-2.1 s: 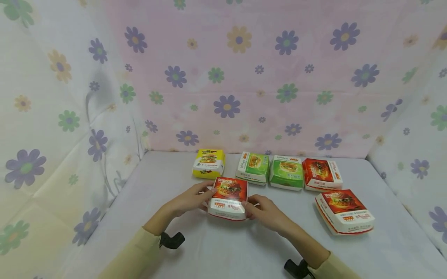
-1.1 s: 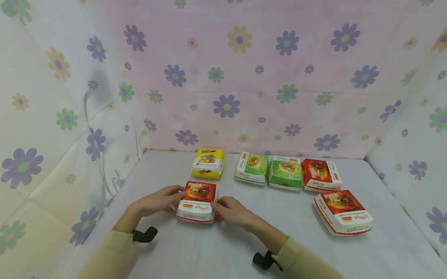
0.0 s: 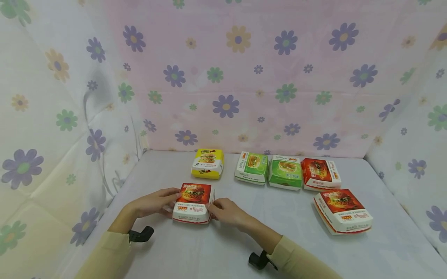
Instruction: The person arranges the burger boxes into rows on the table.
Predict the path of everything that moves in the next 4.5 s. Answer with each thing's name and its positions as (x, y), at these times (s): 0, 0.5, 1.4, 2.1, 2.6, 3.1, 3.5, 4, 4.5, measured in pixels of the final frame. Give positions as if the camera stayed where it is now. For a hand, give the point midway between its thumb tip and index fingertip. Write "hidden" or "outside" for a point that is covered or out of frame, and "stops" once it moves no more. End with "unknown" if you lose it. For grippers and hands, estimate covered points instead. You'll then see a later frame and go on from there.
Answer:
left hand: (177, 194) (177, 192) (179, 183) (221, 174) (238, 164) (235, 167) (235, 171) (237, 176) (230, 164)
right hand: (202, 209) (204, 208) (228, 206) (251, 196) (259, 188) (258, 185) stops

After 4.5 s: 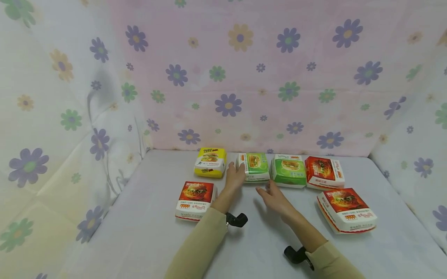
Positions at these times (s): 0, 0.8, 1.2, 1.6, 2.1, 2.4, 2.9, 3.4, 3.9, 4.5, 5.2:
left hand: (233, 163) (235, 168) (231, 164) (231, 164) (235, 167) (234, 167) (235, 166) (234, 165) (236, 171) (246, 183) (262, 187)
right hand: (259, 183) (253, 180) (254, 180) (251, 178) (253, 175) (256, 171) (254, 169) (254, 169) (255, 171) (261, 177) (283, 177)

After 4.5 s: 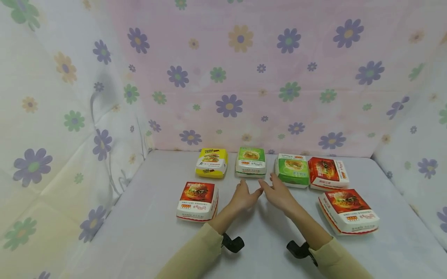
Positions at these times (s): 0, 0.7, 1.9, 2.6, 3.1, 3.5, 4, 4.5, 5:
left hand: (247, 184) (263, 187) (271, 176) (275, 175) (275, 174) (274, 174) (274, 174) (274, 171) (268, 170)
right hand: (262, 177) (284, 178) (302, 152) (298, 157) (297, 157) (297, 158) (297, 157) stops

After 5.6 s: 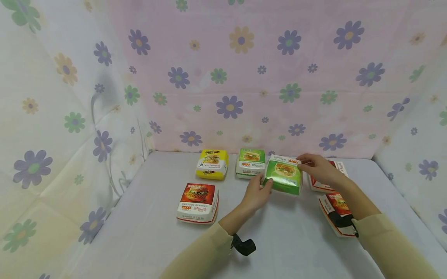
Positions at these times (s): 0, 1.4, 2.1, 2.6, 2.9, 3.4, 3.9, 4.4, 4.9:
green and white burger box: (283, 175) (268, 192) (266, 195) (265, 196) (265, 196) (264, 196) (264, 196) (263, 198) (264, 202)
left hand: (265, 177) (248, 192) (245, 191) (241, 186) (239, 185) (246, 198) (248, 198) (242, 194) (240, 189)
right hand: (292, 163) (277, 183) (277, 188) (277, 197) (278, 195) (269, 178) (265, 179) (271, 190) (271, 200)

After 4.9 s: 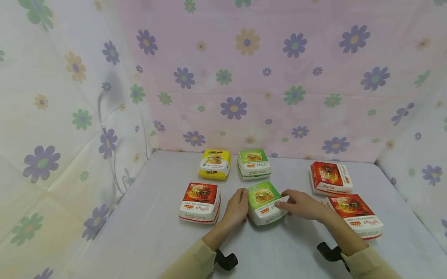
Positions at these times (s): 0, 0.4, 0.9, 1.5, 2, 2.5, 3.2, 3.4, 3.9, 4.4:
green and white burger box: (266, 203) (266, 202) (265, 202) (265, 201) (262, 203) (259, 202) (254, 205) stops
left hand: (243, 189) (241, 195) (246, 202) (245, 200) (241, 200) (240, 200) (234, 204) (233, 204) (233, 205) (232, 208)
right hand: (273, 201) (273, 190) (268, 183) (269, 188) (270, 192) (267, 192) stops

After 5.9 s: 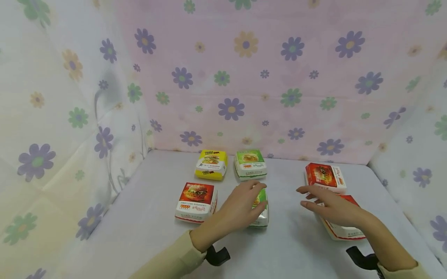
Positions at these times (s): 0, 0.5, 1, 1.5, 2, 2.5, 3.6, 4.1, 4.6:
left hand: (263, 196) (279, 190) (287, 182) (299, 175) (304, 175) unknown
right hand: (294, 197) (317, 179) (329, 167) (335, 162) (335, 166) (335, 171) (333, 173) (333, 178) (334, 174)

